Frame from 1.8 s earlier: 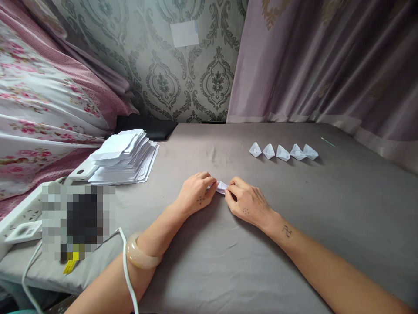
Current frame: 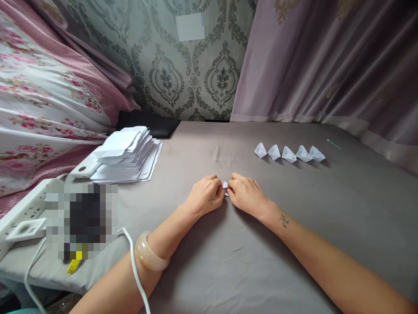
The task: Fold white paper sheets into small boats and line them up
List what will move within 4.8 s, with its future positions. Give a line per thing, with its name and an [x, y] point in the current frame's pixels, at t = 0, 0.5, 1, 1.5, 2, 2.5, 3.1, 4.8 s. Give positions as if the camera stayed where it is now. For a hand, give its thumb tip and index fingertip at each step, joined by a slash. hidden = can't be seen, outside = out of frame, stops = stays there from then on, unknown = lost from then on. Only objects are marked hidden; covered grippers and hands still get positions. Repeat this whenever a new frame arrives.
small white paper boat: [225, 188] [223, 182] [220, 182] [225, 182] [223, 180] [218, 183] [213, 181] [220, 185]
left hand: [219, 188]/[222, 192] [217, 177]/[219, 174] [219, 174]/[219, 174] [222, 179]/[225, 177] [222, 177]/[224, 177] [216, 176]/[220, 176] [210, 171]/[212, 173] [217, 177]/[214, 183]
right hand: [230, 188]/[231, 193] [225, 189]/[224, 188] [222, 191]/[223, 195] [225, 186]/[224, 193] [225, 184]/[225, 191] [222, 188]/[217, 192] [221, 194]/[216, 189] [224, 195]/[223, 197]

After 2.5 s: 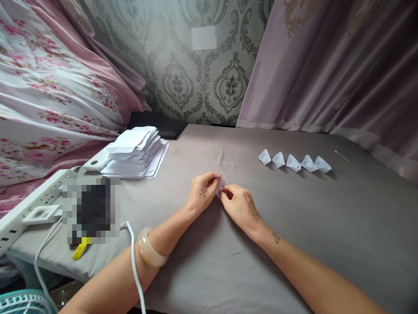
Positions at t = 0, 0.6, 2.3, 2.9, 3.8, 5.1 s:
small white paper boat: [221, 185] [216, 183] [223, 188] [222, 190] [253, 156] [253, 155]
left hand: [219, 178]/[222, 179] [213, 174]/[215, 176] [219, 179]/[217, 185] [222, 176]/[221, 181] [218, 174]/[216, 178] [210, 172]/[213, 174]
right hand: [224, 191]/[219, 194] [222, 196]/[218, 191] [226, 198]/[225, 200] [227, 198]/[224, 199] [256, 166]/[251, 168] [230, 185]/[228, 179]

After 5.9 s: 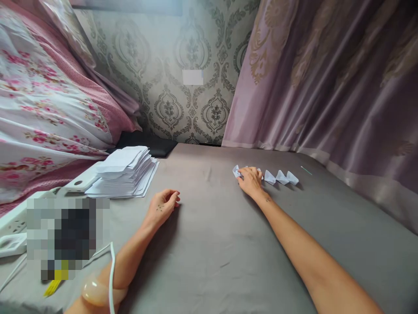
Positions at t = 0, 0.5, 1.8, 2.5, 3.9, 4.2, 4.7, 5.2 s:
white paper sheet: hidden hidden hidden [121, 155] [205, 174] [197, 195] [200, 189] [201, 190]
left hand: [181, 193]/[181, 195] [179, 193]/[181, 196] [117, 174]/[116, 162] [113, 171]/[121, 164] [185, 187]/[178, 179] [179, 199]/[190, 183] [189, 190]/[186, 195] [192, 196]/[201, 189]
right hand: [239, 177]/[238, 173] [233, 174]/[232, 176] [192, 203]/[190, 203] [193, 203]/[190, 203] [210, 181]/[210, 180] [211, 200]/[200, 200] [210, 192]/[212, 201] [210, 194]/[201, 189]

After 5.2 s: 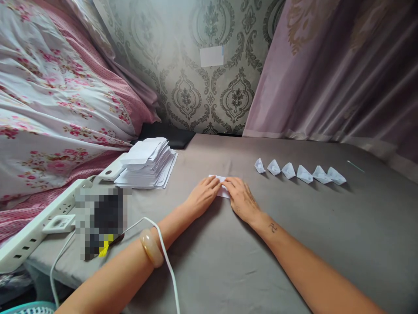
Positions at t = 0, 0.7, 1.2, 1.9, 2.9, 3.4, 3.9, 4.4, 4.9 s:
white paper sheet: [221, 186] [222, 187] [217, 179] [222, 193] [221, 189] [223, 194] [221, 192] stops
left hand: [212, 192]/[222, 185] [219, 198]/[220, 189] [209, 174]/[211, 177] [208, 195]/[216, 190] [212, 194]/[215, 194] [218, 191]/[217, 194] [211, 196]/[215, 198] [214, 191]/[210, 198] [213, 191]/[209, 198]
right hand: [232, 192]/[222, 184] [235, 191]/[228, 181] [244, 170]/[233, 175] [232, 188]/[228, 188] [232, 197]/[225, 195] [228, 192]/[225, 194] [231, 197]/[225, 199] [228, 190]/[234, 200] [226, 189]/[233, 197]

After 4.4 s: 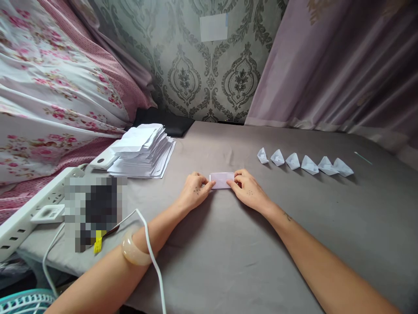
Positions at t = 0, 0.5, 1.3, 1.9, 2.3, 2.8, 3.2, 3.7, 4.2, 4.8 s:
left hand: [214, 182]/[210, 189] [213, 182]/[208, 189] [213, 192]/[219, 189] [204, 198]/[213, 195] [212, 186]/[210, 185] [215, 175]/[207, 174] [213, 179]/[205, 169] [208, 175]/[202, 172] [201, 177]/[202, 173] [206, 184]/[216, 186]
right hand: [229, 180]/[235, 191] [227, 180]/[234, 187] [220, 192]/[214, 186] [224, 194]/[223, 190] [228, 185]/[229, 179] [229, 177]/[231, 167] [229, 179]/[232, 167] [234, 185]/[224, 175] [236, 185]/[225, 177] [235, 189]/[223, 180]

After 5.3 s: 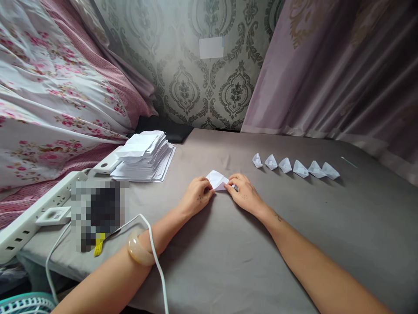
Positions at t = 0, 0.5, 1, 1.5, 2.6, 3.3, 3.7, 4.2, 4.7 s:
left hand: [213, 190]/[214, 192] [213, 188]/[213, 188] [214, 187]/[217, 191] [213, 188]/[218, 190] [207, 183]/[204, 178] [207, 195]/[212, 195] [211, 185]/[210, 188] [211, 185]/[210, 185] [216, 198]/[216, 198]
right hand: [226, 185]/[226, 189] [226, 184]/[229, 187] [228, 184]/[223, 183] [216, 198]/[218, 191] [219, 196]/[217, 189] [227, 194]/[217, 194] [233, 198]/[221, 203] [222, 191]/[222, 196] [219, 190]/[214, 188]

